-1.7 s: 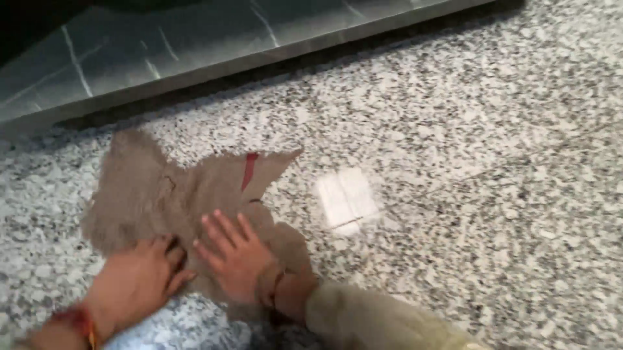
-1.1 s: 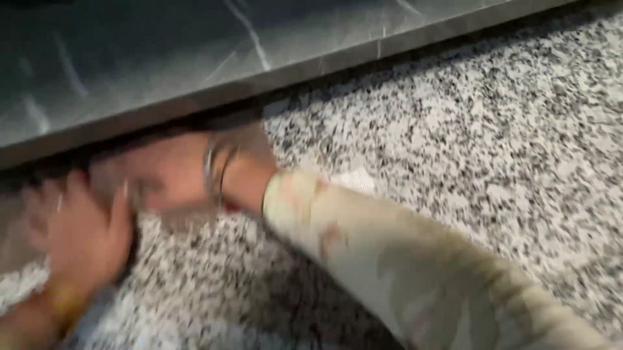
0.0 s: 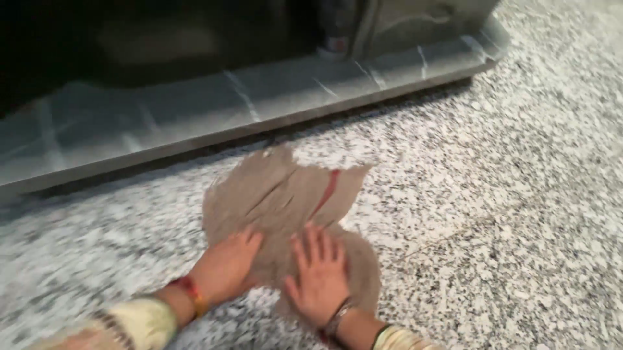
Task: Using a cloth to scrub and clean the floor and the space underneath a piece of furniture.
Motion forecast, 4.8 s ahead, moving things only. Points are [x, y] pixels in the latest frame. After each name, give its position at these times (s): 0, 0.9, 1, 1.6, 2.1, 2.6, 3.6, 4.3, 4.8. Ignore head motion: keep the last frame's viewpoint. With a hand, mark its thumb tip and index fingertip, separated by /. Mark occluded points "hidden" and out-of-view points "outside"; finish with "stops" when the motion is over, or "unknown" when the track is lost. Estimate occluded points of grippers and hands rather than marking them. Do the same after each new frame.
brown cloth with red stripe: [287, 222] [181, 152] [202, 124] [228, 119] [290, 104] [327, 85] [330, 88] [321, 97] [421, 72]
white bottle with black cap: [336, 25] [336, 25] [336, 25] [336, 25] [336, 25] [336, 25] outside [147, 40] [147, 40]
left hand: [255, 282]/[259, 240] [114, 102]/[116, 94] [126, 72]/[124, 67] [240, 96]/[204, 68] [317, 124]/[287, 93] [362, 115]/[332, 82] [246, 60]/[206, 29] [276, 105]/[237, 101] [428, 97]/[418, 66]
right hand: [286, 280]/[297, 236] [287, 84]/[280, 52] [281, 55]/[278, 25] [228, 85]/[222, 51] [307, 107]/[291, 84] [365, 95]/[360, 68] [246, 48]/[251, 20] [302, 96]/[293, 66] [427, 87]/[419, 73]

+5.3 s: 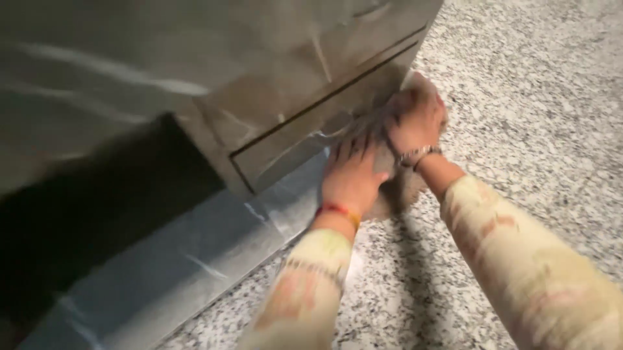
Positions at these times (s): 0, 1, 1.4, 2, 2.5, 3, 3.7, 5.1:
brown cloth with red stripe: [387, 156] [217, 163] [175, 232] [133, 219] [141, 273] [162, 247] [142, 295] [71, 324]
white bottle with black cap: outside outside outside outside outside outside [123, 150] hidden
left hand: [386, 177]/[373, 133] [198, 209]/[194, 165] [115, 267]/[100, 245] [109, 282]/[111, 262] [92, 346]/[24, 310] outside [170, 175]/[119, 155] outside
right hand: [388, 118]/[393, 99] [222, 144]/[249, 104] [105, 241]/[97, 211] [98, 179]/[95, 150] [86, 310]/[62, 292] [123, 250]/[105, 224] [123, 340]/[96, 324] outside

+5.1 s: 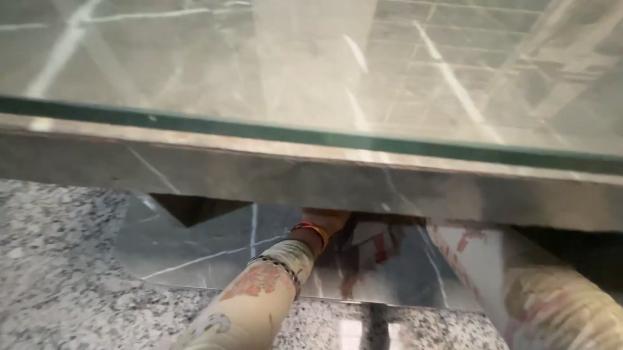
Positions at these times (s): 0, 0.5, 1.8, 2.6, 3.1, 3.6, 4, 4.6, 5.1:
brown cloth with red stripe: [368, 243] [277, 259] [171, 252] [385, 245] [316, 216] [427, 286] outside outside outside
left hand: [348, 195]/[344, 179] [236, 234]/[248, 199] [134, 241]/[140, 221] [399, 173]/[390, 158] [325, 182]/[303, 151] [473, 349]/[475, 304] outside outside [608, 284]/[614, 259]
right hand: [331, 171]/[332, 158] [267, 258]/[258, 246] [167, 302]/[143, 266] [358, 188]/[341, 172] [332, 221]/[310, 200] outside/[542, 329] outside outside outside

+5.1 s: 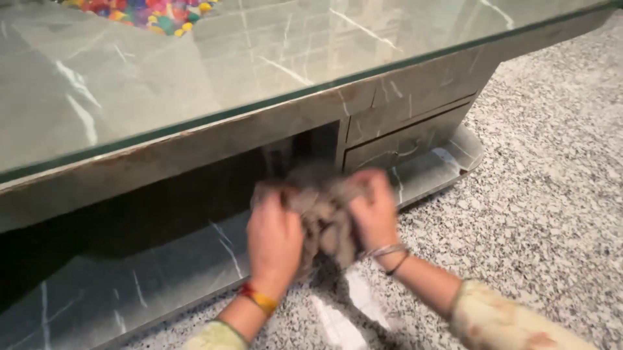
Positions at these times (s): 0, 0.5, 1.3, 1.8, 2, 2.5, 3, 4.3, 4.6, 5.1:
brown cloth with red stripe: [321, 214] [359, 151] [415, 130] [463, 144] [450, 126] [396, 173] [178, 297] outside outside outside
left hand: [292, 209]/[293, 190] [353, 178]/[350, 145] [438, 132]/[455, 103] [441, 168]/[459, 143] [472, 119]/[481, 104] [399, 203]/[408, 182] [137, 294]/[149, 265] outside outside outside
right hand: [355, 193]/[358, 175] [376, 158]/[385, 132] [451, 103]/[473, 90] [479, 117]/[498, 105] [474, 104]/[495, 93] [407, 184]/[416, 175] [204, 267]/[196, 241] outside outside outside

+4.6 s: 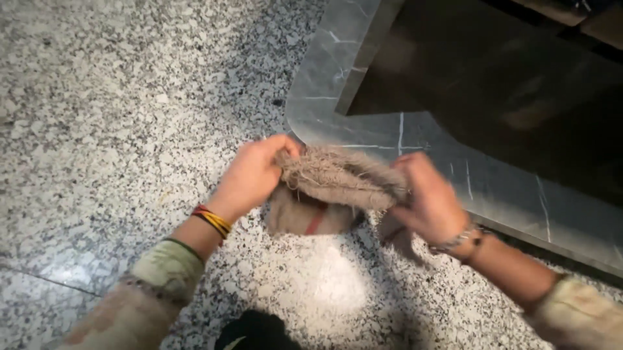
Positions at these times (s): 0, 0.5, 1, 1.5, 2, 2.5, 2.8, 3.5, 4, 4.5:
brown cloth with red stripe: [331, 190] [279, 222] [475, 284] outside [326, 246] [604, 337] outside [513, 333] outside outside
left hand: [277, 172]/[295, 166] [302, 244]/[276, 202] [470, 308]/[482, 257] outside/[493, 343] [307, 257]/[285, 222] outside outside outside/[520, 331] outside outside
right hand: [390, 210]/[391, 175] [285, 256]/[276, 214] [471, 291]/[508, 290] outside [329, 266]/[341, 224] outside outside outside outside outside

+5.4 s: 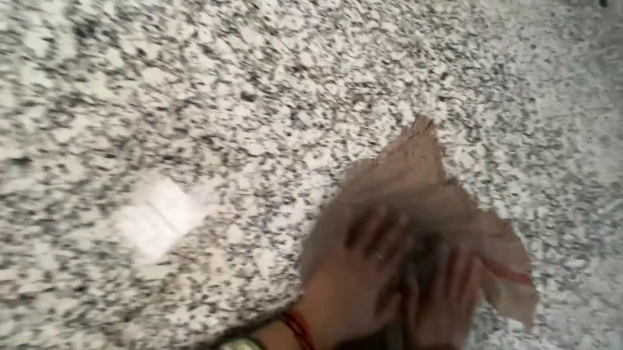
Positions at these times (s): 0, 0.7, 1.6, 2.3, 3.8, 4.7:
brown cloth with red stripe: [419, 238] [118, 66] [438, 234] [158, 261] [591, 211] outside
left hand: [396, 290]/[400, 229] [78, 39]/[30, 6] [424, 294]/[433, 237] [193, 287]/[141, 230] outside/[618, 215] outside
right hand: [407, 269]/[445, 240] [104, 41]/outside [428, 274]/[469, 247] [199, 281]/[226, 214] [596, 258]/[619, 219] outside

